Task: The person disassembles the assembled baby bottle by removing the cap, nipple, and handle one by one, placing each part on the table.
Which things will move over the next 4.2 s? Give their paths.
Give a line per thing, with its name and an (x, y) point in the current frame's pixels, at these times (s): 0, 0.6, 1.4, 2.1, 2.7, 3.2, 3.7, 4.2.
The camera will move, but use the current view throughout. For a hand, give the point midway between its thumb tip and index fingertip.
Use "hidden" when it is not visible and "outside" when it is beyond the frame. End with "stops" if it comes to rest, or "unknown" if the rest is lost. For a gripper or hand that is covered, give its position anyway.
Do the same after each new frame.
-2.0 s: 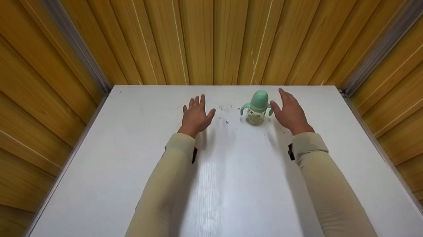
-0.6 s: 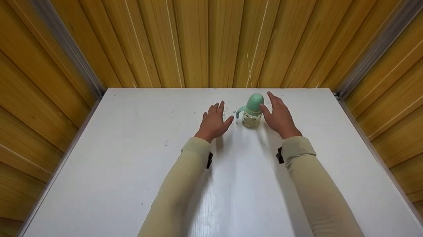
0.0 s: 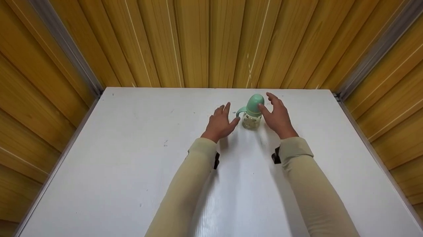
clear baby bottle with green handles: (251, 119) (251, 119) (251, 119) (252, 118) (250, 119) (246, 121) (240, 126) (234, 132)
mint green dome cap: (255, 103) (255, 103) (256, 103) (256, 104) (255, 105) (251, 107) (244, 112) (237, 116)
left hand: (237, 112) (246, 111) (252, 112) (254, 113) (253, 113) (253, 116) (248, 121) (244, 124)
right hand: (266, 100) (264, 101) (261, 101) (259, 102) (258, 104) (254, 107) (247, 112) (241, 116)

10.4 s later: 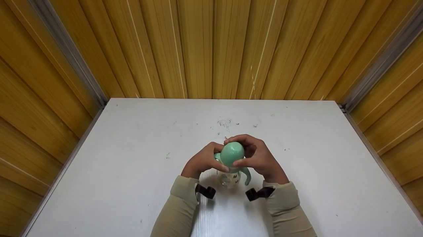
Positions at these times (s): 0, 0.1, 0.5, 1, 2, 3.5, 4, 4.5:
clear baby bottle with green handles: (229, 174) (229, 175) (228, 174) (227, 171) (227, 166) (228, 163) stops
mint green dome cap: (233, 153) (233, 154) (233, 153) (237, 150) (249, 137) (251, 134) (254, 136) (255, 138)
yellow ring with clear nipple: hidden hidden hidden (226, 158) (229, 152) stops
left hand: (235, 167) (235, 167) (236, 166) (236, 164) (236, 159) stops
right hand: (236, 155) (235, 155) (236, 155) (240, 151) (255, 137) (256, 134) (258, 134) (259, 136)

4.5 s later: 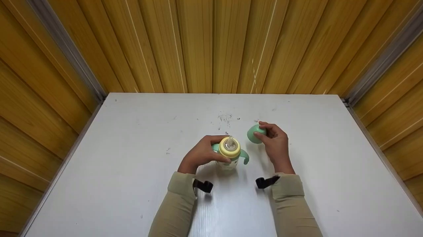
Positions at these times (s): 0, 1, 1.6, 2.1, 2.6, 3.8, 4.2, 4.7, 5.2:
mint green dome cap: (256, 134) (256, 139) (257, 140) (258, 141) stops
right hand: (260, 131) (261, 137) (262, 139) (263, 140) (263, 140) (264, 139) (265, 135) (265, 130) (264, 127)

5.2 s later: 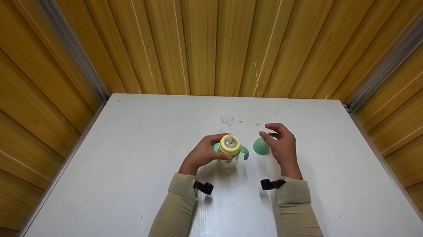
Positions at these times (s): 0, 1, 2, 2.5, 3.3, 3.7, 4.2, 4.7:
right hand: (266, 131) (257, 133) (248, 137) (245, 139) (243, 140) (241, 141) (239, 143) (238, 144)

